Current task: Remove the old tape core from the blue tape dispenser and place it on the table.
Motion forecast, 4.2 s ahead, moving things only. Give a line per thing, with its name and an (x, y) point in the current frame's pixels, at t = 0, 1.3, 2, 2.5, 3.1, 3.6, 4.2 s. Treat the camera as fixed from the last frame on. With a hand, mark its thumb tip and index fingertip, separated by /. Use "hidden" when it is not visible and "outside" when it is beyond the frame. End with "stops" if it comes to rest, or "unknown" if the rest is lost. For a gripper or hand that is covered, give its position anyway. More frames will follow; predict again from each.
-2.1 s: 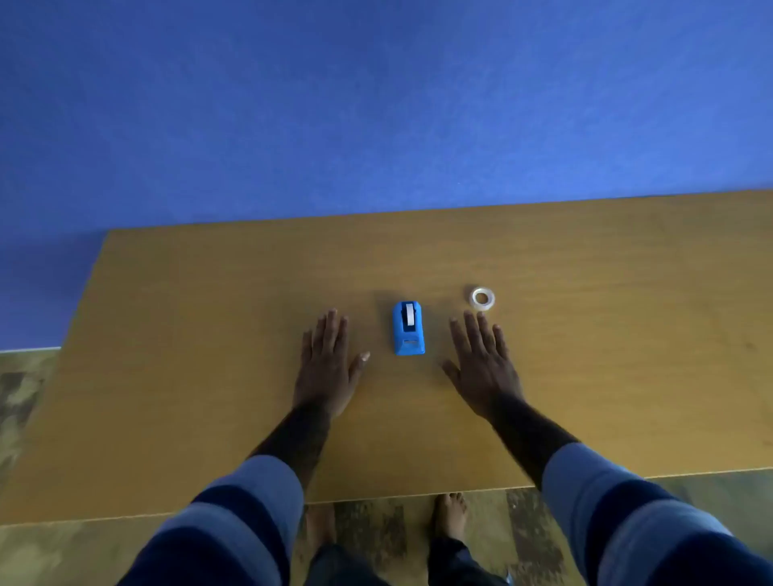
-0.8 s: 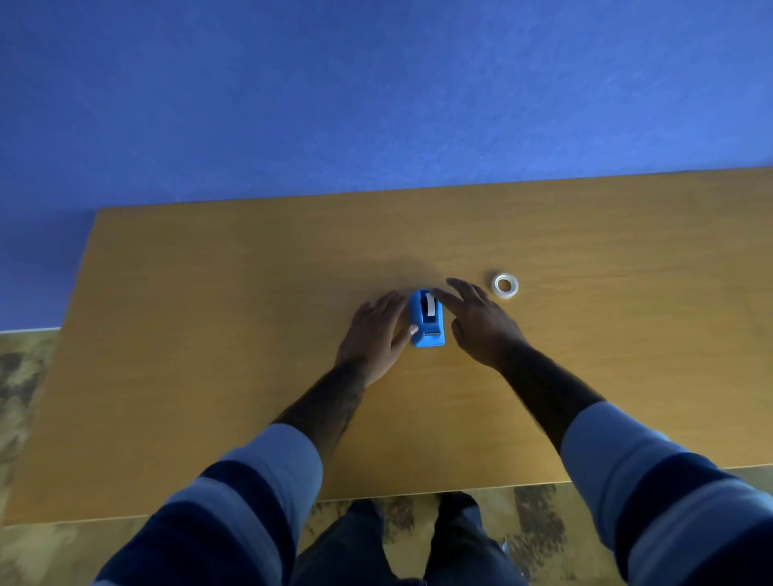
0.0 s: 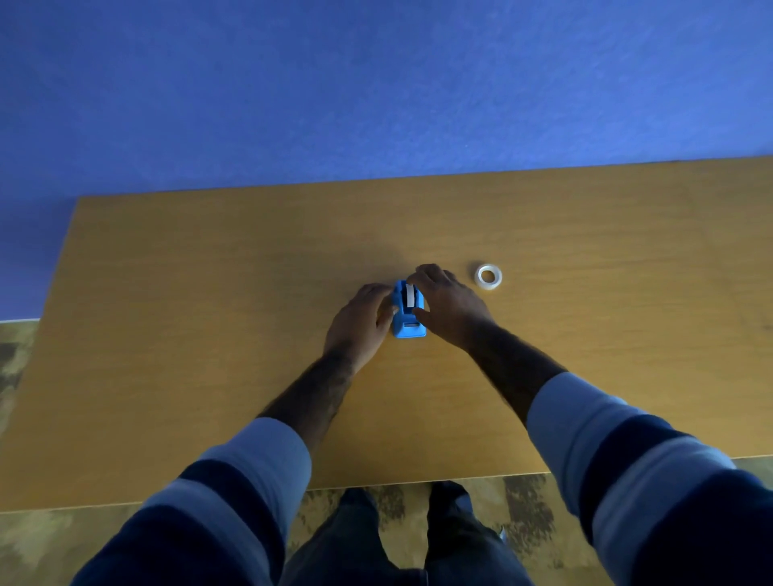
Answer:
thin white tape roll (old core): (409, 296) (410, 294) (404, 265) (400, 254) (394, 240) (392, 223) (393, 220)
black dispenser spindle: (405, 296) (405, 294) (408, 269) (408, 254) (406, 241) (419, 240) (424, 242)
left hand: (393, 309)/(393, 287) (397, 290)/(400, 281) (405, 266)/(407, 262) (402, 254)/(409, 250) (395, 244)/(398, 238) (385, 217)/(384, 223) (390, 215)/(381, 221)
right hand: (417, 314)/(411, 280) (414, 308)/(410, 286) (409, 281)/(405, 257) (408, 259)/(405, 251) (399, 243)/(396, 238) (421, 244)/(419, 230) (426, 246)/(425, 232)

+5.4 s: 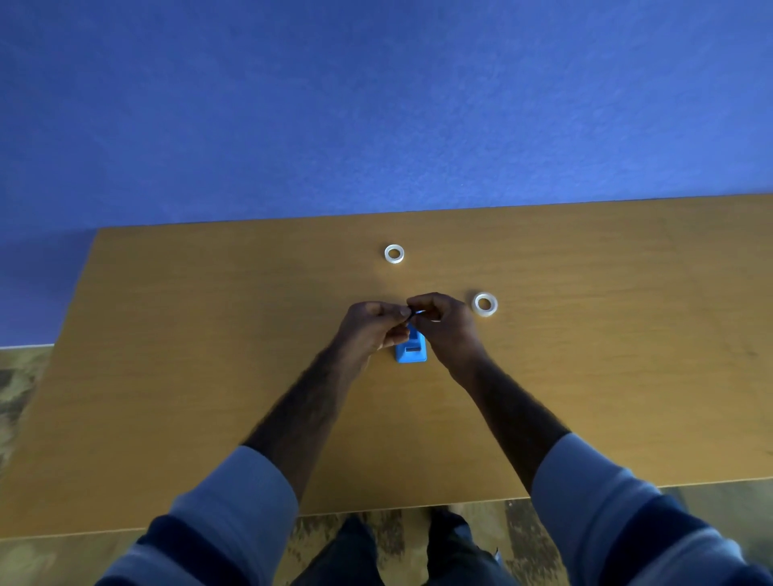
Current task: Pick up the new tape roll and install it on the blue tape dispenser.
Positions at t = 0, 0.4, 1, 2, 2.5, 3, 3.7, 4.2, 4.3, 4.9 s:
new whitish tape roll: (484, 304) (484, 304) (482, 303) (413, 302) (411, 304) (409, 305) (410, 313) stops
left hand: (407, 314)/(409, 315) (413, 316)/(413, 311) (403, 314)/(402, 304) (404, 308)/(404, 302) (406, 308)/(404, 304) (407, 308)/(401, 304) (404, 319)/(404, 311) (397, 331)/(389, 303) (399, 333)/(391, 306) (408, 331)/(396, 313)
right hand: (418, 322)/(409, 304) (437, 309)/(431, 297) (476, 317)/(485, 296) (414, 316)/(411, 288) (411, 316)/(409, 288) (409, 317)/(407, 290) (414, 328)/(407, 300) (415, 332)/(409, 305) (414, 334)/(408, 307) (411, 333)/(407, 313)

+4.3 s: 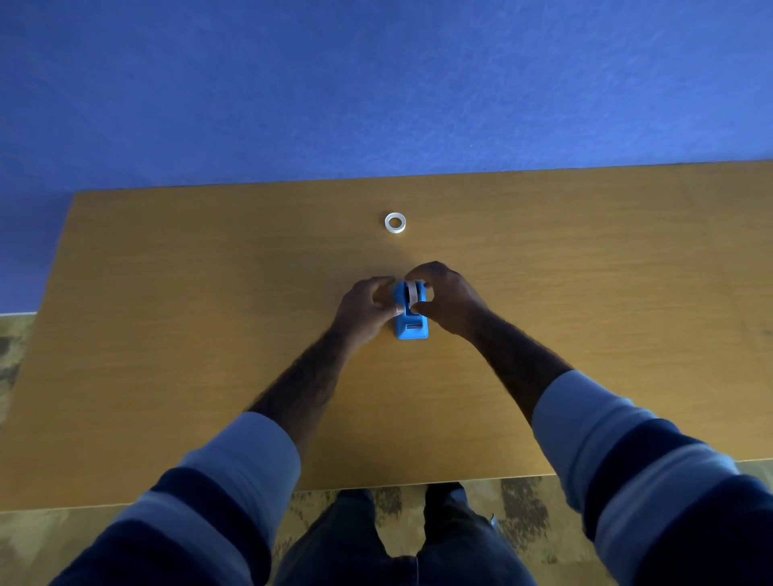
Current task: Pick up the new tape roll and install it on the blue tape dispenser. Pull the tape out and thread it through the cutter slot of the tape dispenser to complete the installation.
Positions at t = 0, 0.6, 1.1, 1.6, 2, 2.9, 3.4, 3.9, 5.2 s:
left hand: (400, 309)/(391, 280) (409, 307)/(397, 288) (413, 303)/(405, 279) (414, 309)/(409, 285) stops
right hand: (415, 311)/(409, 281) (411, 309)/(407, 287) (419, 300)/(410, 279) (414, 288)/(409, 285) (412, 285)/(412, 285) (411, 290)/(412, 285) (412, 279)/(415, 280) stops

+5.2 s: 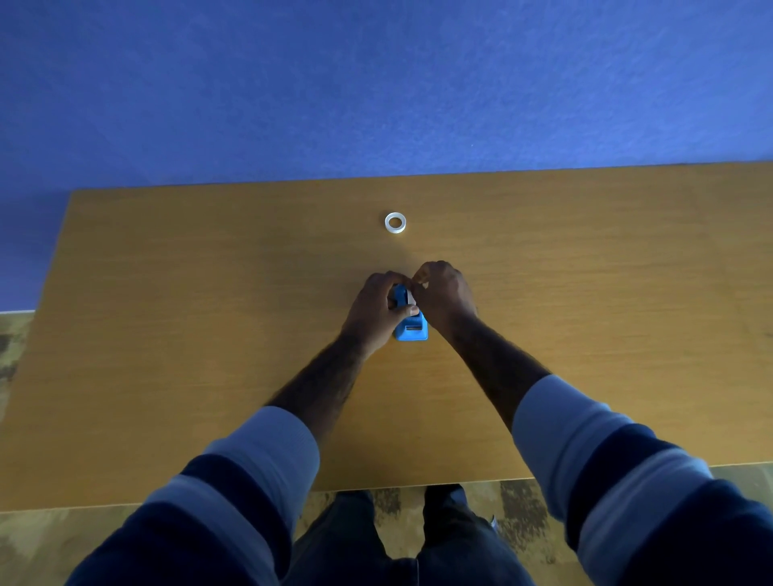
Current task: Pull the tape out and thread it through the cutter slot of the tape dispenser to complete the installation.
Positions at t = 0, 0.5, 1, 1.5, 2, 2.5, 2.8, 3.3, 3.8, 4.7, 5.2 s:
right hand: (412, 283)/(415, 284) (419, 283)/(421, 281) (419, 290)/(421, 290) (417, 282)/(423, 283) (422, 297)/(422, 291) (419, 293)/(421, 290) (417, 299)/(418, 292) (417, 284)/(420, 285) (419, 290)/(420, 289) (418, 298)/(418, 291) (416, 285)/(415, 287)

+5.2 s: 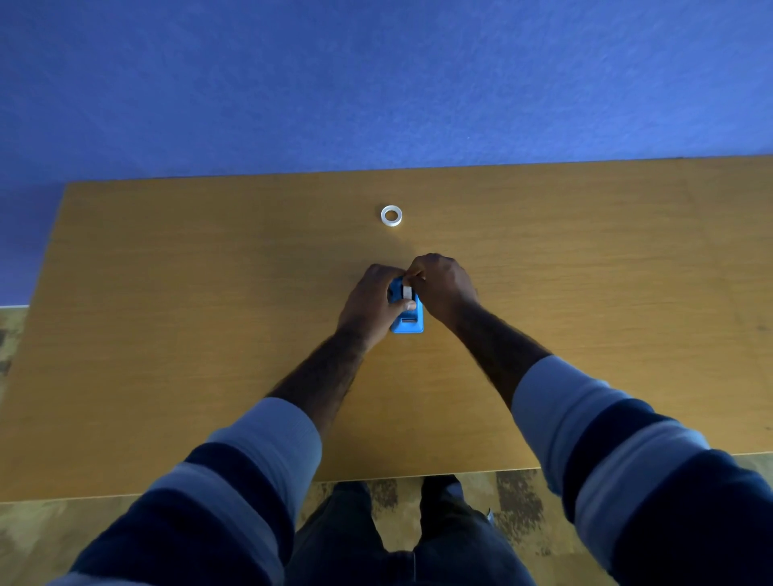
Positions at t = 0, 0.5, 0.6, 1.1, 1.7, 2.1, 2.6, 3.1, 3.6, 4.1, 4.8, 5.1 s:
right hand: (411, 279)/(410, 281) (415, 287)/(413, 283) (414, 282)/(412, 284) (412, 274)/(413, 279) (413, 278)/(415, 280) (415, 277)/(413, 279) (416, 282)/(414, 280) (410, 283)/(407, 278) (419, 302)/(417, 294) (413, 291)/(411, 311) (397, 293)/(405, 303) (401, 295)/(405, 300)

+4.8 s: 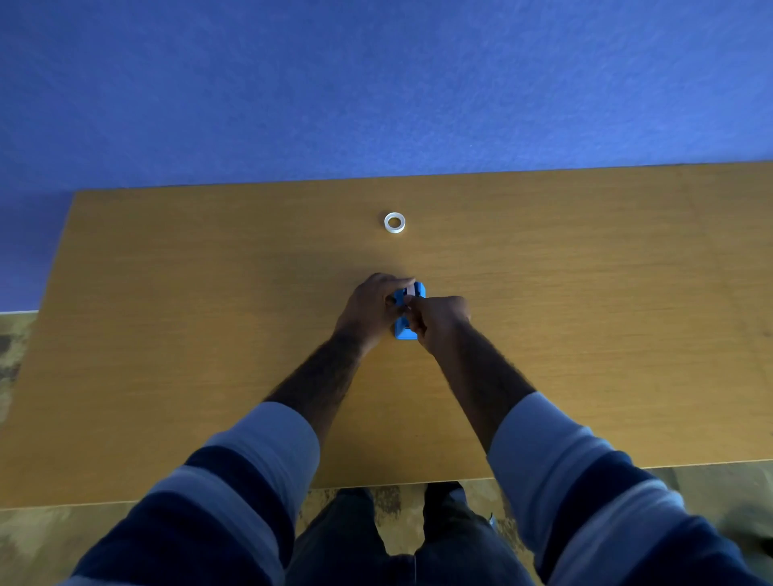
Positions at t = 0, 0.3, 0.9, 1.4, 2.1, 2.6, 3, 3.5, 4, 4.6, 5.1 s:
left hand: (406, 303)/(411, 279) (403, 305)/(412, 282) (403, 304)/(412, 281) (407, 309)/(410, 278) (405, 310)/(412, 283) (403, 309)/(409, 291) (401, 311)/(408, 288) (407, 314)/(411, 283) (412, 307)/(414, 292) (411, 304)/(417, 291) (402, 336)/(400, 275)
right hand: (400, 299)/(409, 309) (405, 301)/(409, 306) (410, 308)/(408, 303) (422, 298)/(419, 290) (420, 289)/(417, 292) (418, 297)/(411, 287) (413, 305)/(411, 290) (423, 308)/(421, 317) (401, 295)/(410, 306) (407, 306)/(405, 305) (414, 319)/(407, 316)

